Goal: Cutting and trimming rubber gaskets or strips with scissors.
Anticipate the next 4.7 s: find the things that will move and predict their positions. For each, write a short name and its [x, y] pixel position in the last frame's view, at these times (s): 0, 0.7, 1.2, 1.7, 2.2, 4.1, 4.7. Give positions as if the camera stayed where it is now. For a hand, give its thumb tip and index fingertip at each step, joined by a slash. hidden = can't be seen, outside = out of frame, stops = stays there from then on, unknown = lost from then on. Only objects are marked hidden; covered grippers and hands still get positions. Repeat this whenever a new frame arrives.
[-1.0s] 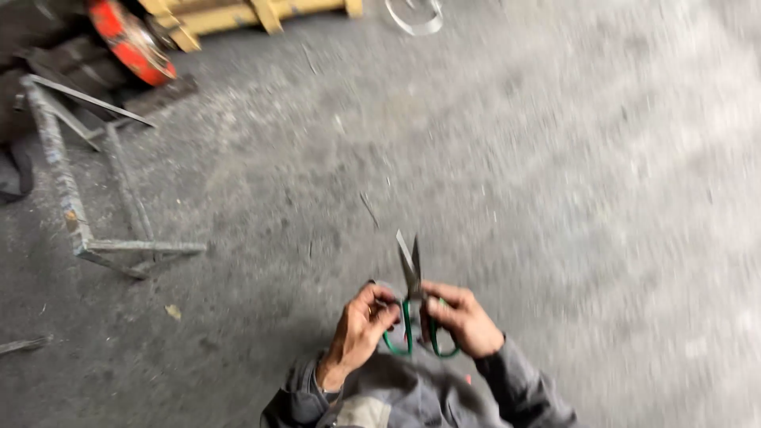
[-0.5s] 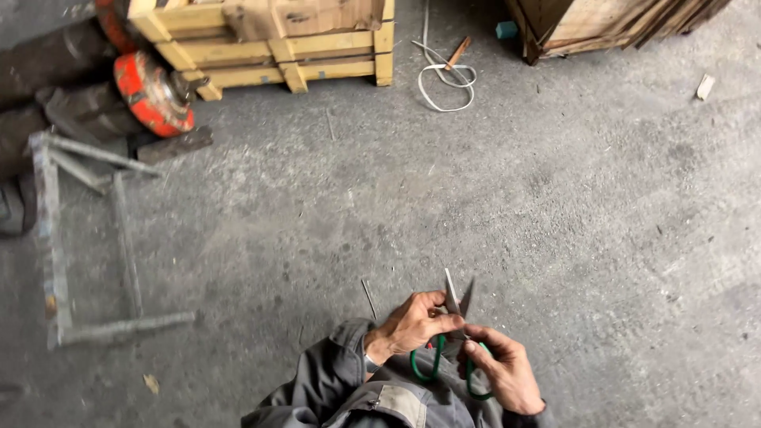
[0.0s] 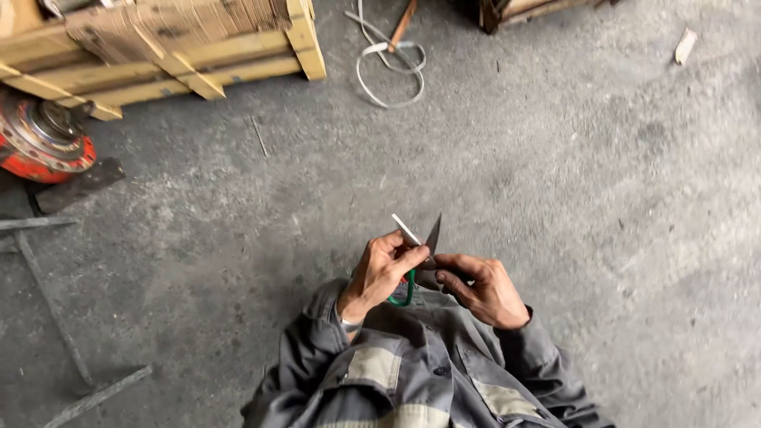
green-handled scissors: [426, 262] [414, 151] [386, 101] [349, 59] outside outside outside
left hand: [421, 253]/[423, 253] [409, 134]/[410, 143] [374, 87]/[378, 109] [339, 44]/[349, 58] outside/[334, 10] outside outside
right hand: [437, 276]/[433, 258] [437, 155]/[444, 118] [408, 106]/[384, 76] [361, 59]/[343, 33] [383, 0]/outside outside outside

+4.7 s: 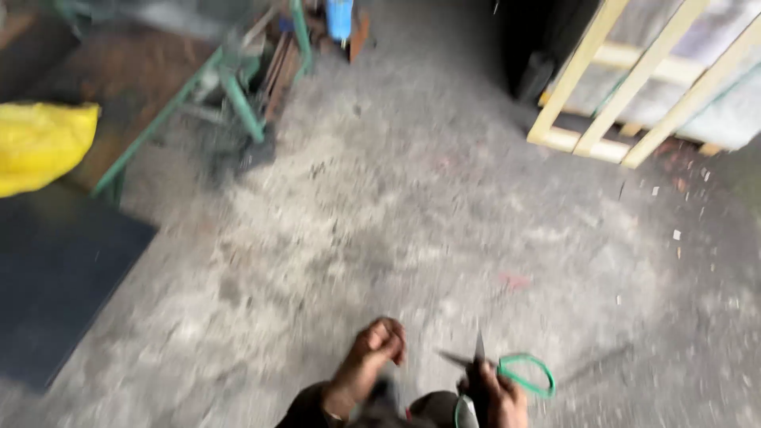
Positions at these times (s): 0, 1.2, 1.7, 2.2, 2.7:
green-handled scissors: [485, 373] [458, 178] [458, 136] [416, 118] [376, 95]
left hand: [399, 331]/[404, 337] [421, 180]/[427, 183] [410, 136]/[417, 150] [395, 109]/[403, 115] [356, 110]/[363, 115]
right hand: [486, 363]/[476, 364] [456, 177]/[448, 176] [457, 143]/[441, 125] [411, 125]/[403, 108] [425, 51]/[390, 70]

